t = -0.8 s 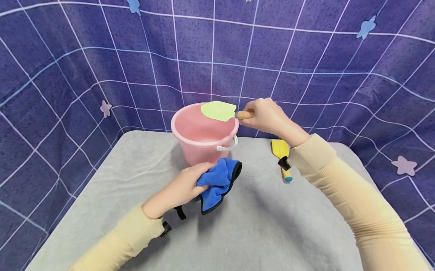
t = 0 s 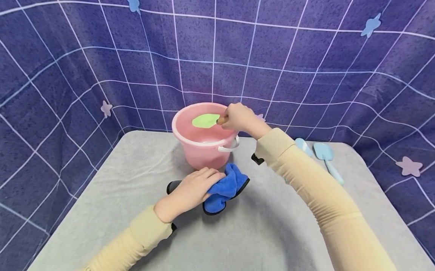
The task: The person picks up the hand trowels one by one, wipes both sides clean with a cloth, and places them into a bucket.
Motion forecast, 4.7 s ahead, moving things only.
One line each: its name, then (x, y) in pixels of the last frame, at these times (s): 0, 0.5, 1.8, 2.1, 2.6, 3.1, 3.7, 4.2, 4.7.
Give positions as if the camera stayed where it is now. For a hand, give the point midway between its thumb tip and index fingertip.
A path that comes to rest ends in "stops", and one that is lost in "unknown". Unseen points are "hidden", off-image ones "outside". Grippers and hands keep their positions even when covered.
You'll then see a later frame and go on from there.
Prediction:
light green trowel with wooden handle: (209, 120) (207, 135) hidden hidden hidden hidden hidden hidden hidden
yellow plastic shovel: (293, 162) (293, 162) (293, 162) (293, 162) (293, 162) (293, 162) (293, 162) (290, 156) (290, 154)
right hand: (219, 125) (213, 132) (215, 134) (222, 128) (254, 129) (276, 142) (284, 161) (283, 169) (285, 170)

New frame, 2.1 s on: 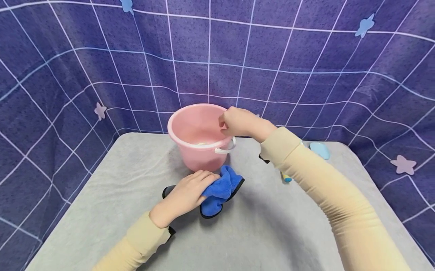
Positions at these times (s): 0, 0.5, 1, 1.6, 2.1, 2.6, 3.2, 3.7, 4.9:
blue and gray cloth: (215, 193) (217, 194) (217, 193) (216, 191) (216, 190) (217, 191) (216, 191) (216, 191) (207, 180)
yellow plastic shovel: (285, 177) (285, 177) (285, 177) (285, 177) (287, 159) (286, 157) (287, 157) (292, 156) (292, 150)
left hand: (212, 184) (212, 185) (212, 184) (211, 183) (211, 183) (213, 183) (213, 183) (212, 183) (201, 175)
right hand: (218, 129) (250, 130) (273, 143) (281, 162) (280, 170) (282, 170) (285, 166) (288, 166) (293, 154)

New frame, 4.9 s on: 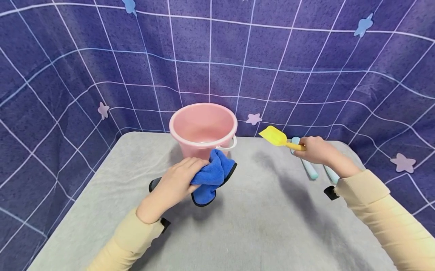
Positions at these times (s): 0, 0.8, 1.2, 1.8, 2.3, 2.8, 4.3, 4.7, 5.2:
blue and gray cloth: (207, 177) (207, 165) (210, 162) (223, 171) (226, 178) (225, 179) (204, 183) (196, 183) (190, 183)
yellow plastic shovel: (282, 141) (269, 150) (262, 167) (254, 183) stops
left hand: (202, 172) (202, 161) (207, 157) (220, 168) (227, 175) (227, 177) (203, 182) (195, 180) (189, 183)
right hand: (292, 152) (285, 161) (278, 175) (272, 186) (267, 185) (264, 186) (273, 189) (275, 188) (278, 188)

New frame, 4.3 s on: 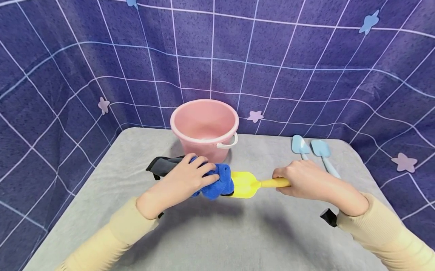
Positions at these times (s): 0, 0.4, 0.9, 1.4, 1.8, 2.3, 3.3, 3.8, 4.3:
blue and gray cloth: (205, 180) (197, 180) (191, 180) (193, 170) (212, 169) (222, 174) (226, 177) (222, 176) (213, 176)
left hand: (204, 179) (196, 177) (190, 180) (190, 170) (210, 166) (227, 170) (230, 176) (226, 175) (217, 175)

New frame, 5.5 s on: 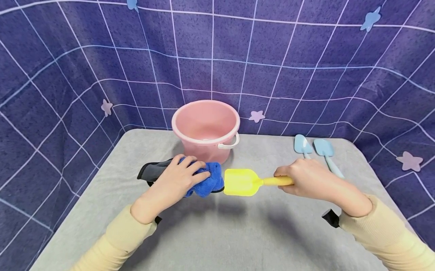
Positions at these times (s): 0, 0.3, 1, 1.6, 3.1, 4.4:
blue and gray cloth: (196, 178) (194, 179) (192, 173) (207, 167) (226, 180) (208, 175)
left hand: (195, 175) (194, 177) (191, 169) (207, 163) (229, 179) (210, 173)

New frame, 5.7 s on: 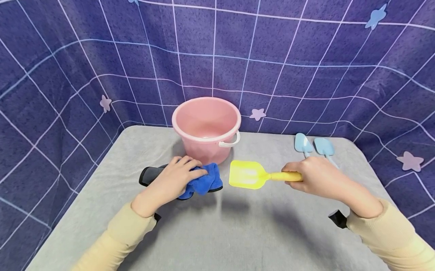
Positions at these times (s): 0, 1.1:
blue and gray cloth: (194, 181) (217, 189)
yellow plastic shovel: (264, 176) (253, 166)
left hand: (194, 177) (214, 168)
right hand: (280, 180) (270, 174)

